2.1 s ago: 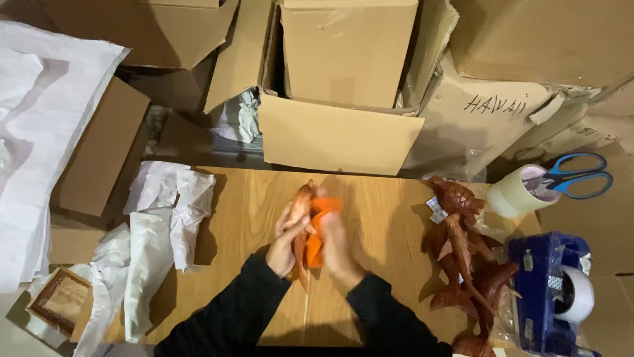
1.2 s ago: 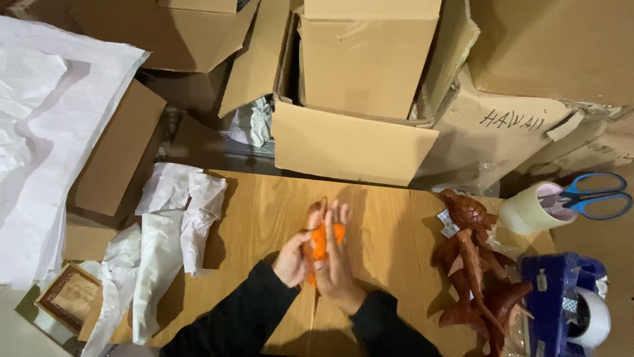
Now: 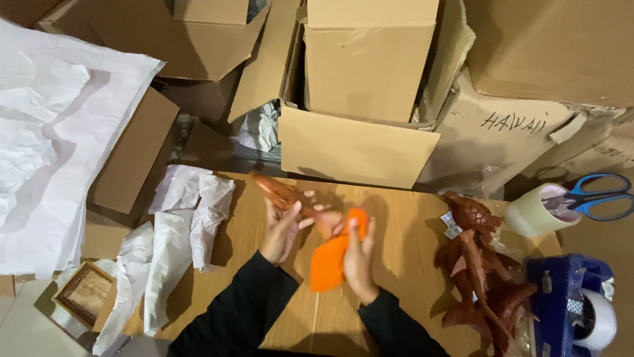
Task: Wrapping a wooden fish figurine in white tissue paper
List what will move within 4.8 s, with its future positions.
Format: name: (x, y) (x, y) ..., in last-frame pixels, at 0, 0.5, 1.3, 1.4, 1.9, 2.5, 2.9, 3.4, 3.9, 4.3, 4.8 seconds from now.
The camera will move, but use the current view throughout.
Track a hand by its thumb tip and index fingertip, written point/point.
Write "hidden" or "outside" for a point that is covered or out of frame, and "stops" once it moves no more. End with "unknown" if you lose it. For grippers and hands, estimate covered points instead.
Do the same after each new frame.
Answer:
wooden fish figurine: (295, 203) (294, 210) (334, 204) (333, 210) (329, 240) (338, 222) (329, 208) (328, 249) (341, 234) (332, 234) (349, 236)
orange cloth: (334, 255) (328, 228) (326, 233) (335, 236) (341, 240) (345, 248) (329, 224) (336, 233) (352, 228) (344, 231) (353, 246)
left hand: (297, 205)/(285, 183) (308, 206)/(295, 204) (330, 230)/(334, 209) (336, 243)/(337, 212) (326, 234)/(337, 219) (331, 231)/(342, 218) (323, 218)/(331, 208) (339, 233)/(348, 233) (334, 229)/(345, 228) (335, 231)/(349, 222) (342, 244)/(350, 232)
right hand: (354, 223)/(349, 221) (313, 231)/(322, 200) (327, 229)/(323, 204) (345, 217)/(343, 190) (342, 216)/(339, 194) (349, 203)/(336, 202) (331, 242)/(345, 197) (346, 213)/(357, 184) (366, 206)/(378, 181) (356, 206)/(356, 183) (378, 198)/(373, 192)

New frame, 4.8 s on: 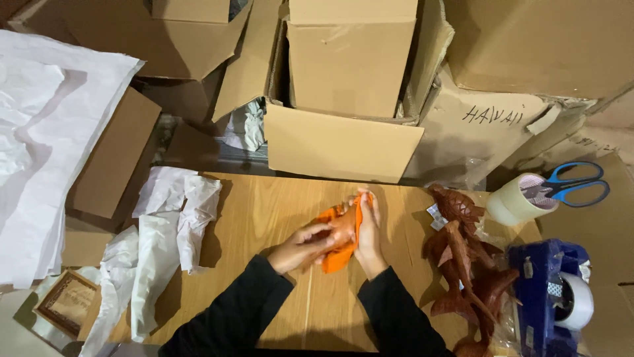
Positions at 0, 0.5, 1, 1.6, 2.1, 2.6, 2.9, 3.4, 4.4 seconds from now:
wooden fish figurine: (339, 233) (336, 235) (333, 240) (335, 239) (337, 239) (332, 241) (325, 245) (314, 225) (318, 218)
orange cloth: (343, 243) (341, 245) (338, 245) (338, 248) (341, 248) (343, 246) (339, 249) (322, 255) (331, 246)
left hand: (332, 241)/(340, 229) (334, 246)/(339, 233) (336, 248)/(335, 227) (342, 249)/(337, 232) (344, 249)/(337, 234) (334, 244)/(340, 227) (340, 264)/(338, 229) (320, 249)/(321, 213) (320, 229)/(308, 199)
right hand: (366, 194)/(360, 189) (357, 199)/(354, 193) (364, 204)/(348, 198) (353, 206)/(348, 207) (363, 201)/(350, 207) (358, 202)/(348, 211) (342, 204)/(335, 208) (328, 227)/(331, 198) (332, 221)/(329, 203)

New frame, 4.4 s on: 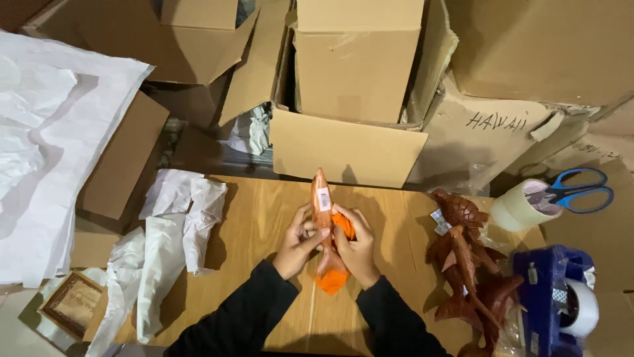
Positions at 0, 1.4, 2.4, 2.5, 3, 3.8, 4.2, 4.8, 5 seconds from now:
wooden fish figurine: (324, 220) (309, 235) (313, 214) (313, 213) (301, 207) (317, 223) (307, 221) (297, 220) (321, 222)
orange cloth: (337, 248) (332, 254) (322, 257) (322, 257) (340, 240) (307, 270) (306, 274) (306, 275) (314, 266)
left hand: (326, 231)/(315, 201) (323, 245)/(321, 215) (318, 228)/(315, 216) (318, 227)/(313, 208) (301, 212)/(296, 221) (312, 220)/(314, 231) (305, 216)/(303, 230) (292, 212)/(302, 222) (313, 221)/(322, 229)
right hand: (338, 224)/(335, 205) (327, 236)/(325, 217) (331, 220)/(324, 213) (332, 221)/(328, 214) (375, 220)/(380, 219) (310, 241)/(306, 240) (306, 246)/(302, 244) (305, 246)/(299, 245) (326, 232)/(318, 229)

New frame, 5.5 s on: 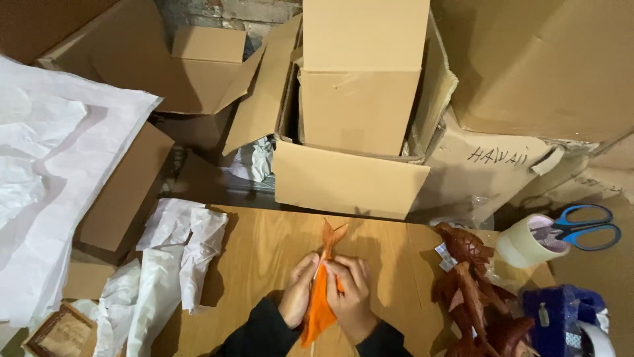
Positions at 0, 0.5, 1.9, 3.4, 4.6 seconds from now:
wooden fish figurine: (325, 256) (315, 261) (303, 255) (323, 252) (321, 280)
orange cloth: (319, 302) (319, 304) (325, 289) (325, 291) (328, 266)
left hand: (316, 258)/(321, 270) (309, 256)/(307, 274) (291, 244)/(303, 253) (320, 262)/(326, 245) (335, 285)/(323, 254)
right hand: (331, 266)/(326, 262) (326, 265)/(321, 262) (344, 259)/(351, 269) (340, 253)/(335, 256) (329, 261)/(322, 253)

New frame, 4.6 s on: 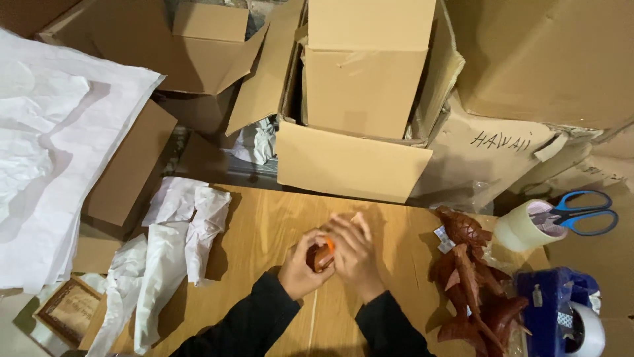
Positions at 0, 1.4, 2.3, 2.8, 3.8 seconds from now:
wooden fish figurine: (323, 257) (328, 241) (322, 238) (329, 243) (328, 254)
orange cloth: (330, 244) (349, 229) (341, 228) (349, 237) (347, 221)
left hand: (337, 262)/(325, 232) (337, 256)/(318, 229) (330, 249)/(313, 234) (336, 256)/(323, 241) (340, 268)/(336, 244)
right hand: (331, 239)/(324, 231) (363, 220)/(349, 209) (357, 226)/(345, 208) (369, 231)/(358, 202) (343, 232)/(333, 214)

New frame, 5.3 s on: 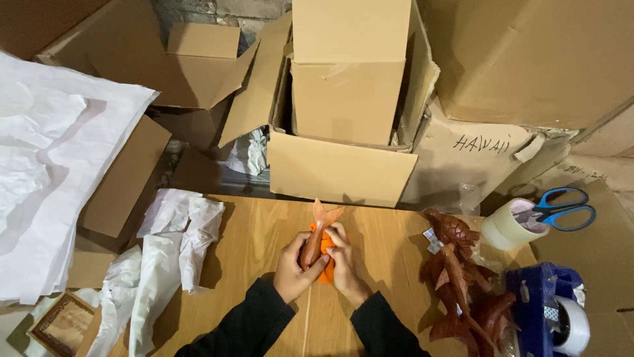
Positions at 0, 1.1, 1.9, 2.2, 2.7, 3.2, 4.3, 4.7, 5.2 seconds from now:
wooden fish figurine: (314, 242) (321, 236) (325, 247) (327, 247) (329, 245) (321, 262) (319, 247) (321, 247) (326, 250)
orange cloth: (327, 254) (332, 238) (345, 237) (367, 231) (363, 229) (339, 230) (341, 242) (346, 238) (361, 236)
left hand: (327, 255)/(320, 243) (319, 246)/(328, 244) (327, 255)/(331, 241) (327, 257)/(331, 255) (328, 257)/(331, 253) (333, 269)/(330, 257) (327, 254)/(330, 245) (328, 258)/(332, 246) (330, 262)/(332, 258)
right hand: (329, 248)/(315, 230) (324, 237)/(329, 228) (338, 232)/(330, 234) (374, 222)/(373, 219) (361, 221)/(360, 217) (327, 236)/(336, 216) (330, 240)/(330, 229) (332, 234)/(331, 229) (379, 223)/(355, 207)

